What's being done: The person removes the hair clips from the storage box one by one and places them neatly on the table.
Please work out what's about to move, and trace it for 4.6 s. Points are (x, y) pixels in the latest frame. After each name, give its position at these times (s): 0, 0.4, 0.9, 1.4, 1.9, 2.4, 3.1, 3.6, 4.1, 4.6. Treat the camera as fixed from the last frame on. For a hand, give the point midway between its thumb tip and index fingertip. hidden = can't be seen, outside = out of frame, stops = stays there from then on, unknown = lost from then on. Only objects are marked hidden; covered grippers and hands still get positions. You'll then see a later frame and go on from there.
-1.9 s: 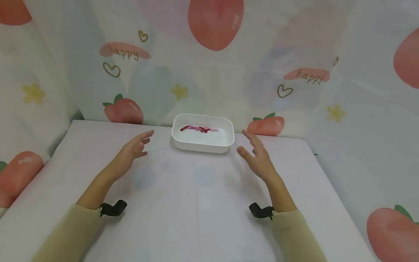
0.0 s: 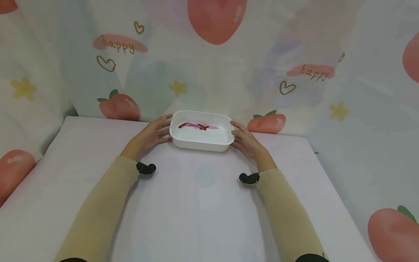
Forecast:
white storage box: (202, 131) (202, 131) (202, 131) (202, 135) (200, 138) (199, 142) (199, 148) (198, 153) (197, 158) (197, 165)
left hand: (178, 117) (180, 121) (181, 124) (179, 127) (178, 131) (176, 135) (173, 142) (172, 147) (171, 152) (170, 159)
right hand: (238, 127) (238, 129) (238, 130) (238, 133) (237, 136) (237, 140) (236, 145) (237, 150) (237, 156) (238, 163)

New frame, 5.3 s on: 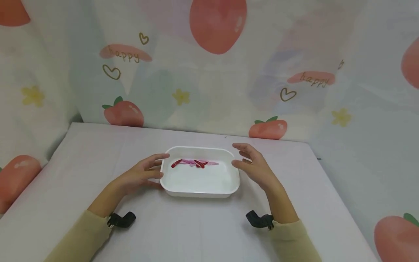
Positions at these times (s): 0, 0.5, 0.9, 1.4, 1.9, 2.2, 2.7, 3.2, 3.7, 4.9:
red hair clip: (199, 164) (199, 164) (200, 167) (201, 170) (197, 171) (197, 172) (199, 166) (208, 153) (218, 150) (239, 149)
right hand: (239, 154) (209, 156) (202, 167) (207, 171) (206, 172) (207, 171) (210, 166) (219, 156) (223, 148) (244, 145)

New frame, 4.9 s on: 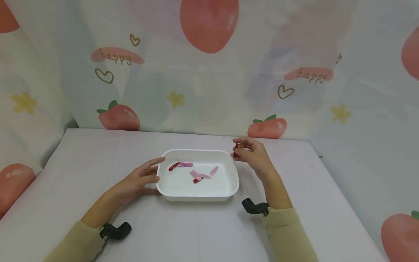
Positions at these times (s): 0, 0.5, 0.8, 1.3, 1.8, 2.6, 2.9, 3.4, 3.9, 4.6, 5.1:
red hair clip: (236, 150) (241, 150) (243, 152) (243, 155) (242, 161) (241, 166) stops
right hand: (242, 145) (247, 145) (249, 146) (249, 150) (248, 157) (249, 159) (248, 152) (236, 149) (217, 158) (204, 154) (200, 161)

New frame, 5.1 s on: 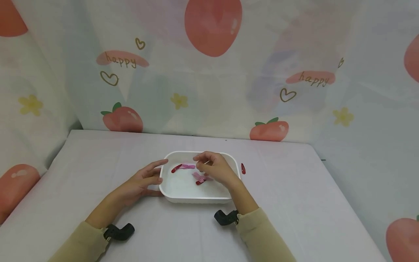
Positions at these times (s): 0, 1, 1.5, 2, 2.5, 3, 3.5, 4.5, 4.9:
pink hair clip: (198, 175) (196, 174) (197, 174) (196, 170) (200, 165) (207, 159) (212, 156) (230, 150) (239, 149)
right hand: (203, 163) (203, 176) (202, 174) (203, 171) (205, 161) (212, 157) (217, 154) (235, 148) (245, 147)

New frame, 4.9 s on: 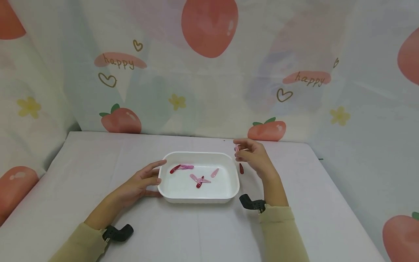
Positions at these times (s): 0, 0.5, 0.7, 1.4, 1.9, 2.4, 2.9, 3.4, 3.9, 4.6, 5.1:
pink hair clip: (237, 149) (245, 154) (246, 157) (246, 164) (245, 166) stops
right hand: (243, 147) (250, 149) (252, 152) (253, 160) (252, 162) (252, 158) (244, 150) (227, 152) (212, 160) (208, 174) (209, 177)

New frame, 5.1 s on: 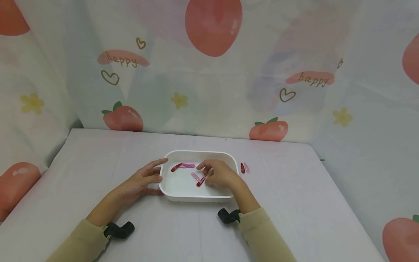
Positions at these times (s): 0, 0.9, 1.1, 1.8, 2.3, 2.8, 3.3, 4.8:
pink hair clip: (207, 175) (208, 167) (209, 164) (207, 161) (210, 156) (217, 152) (229, 153) (256, 160)
right hand: (210, 176) (212, 164) (213, 161) (212, 155) (214, 153) (222, 149) (234, 148) (261, 155)

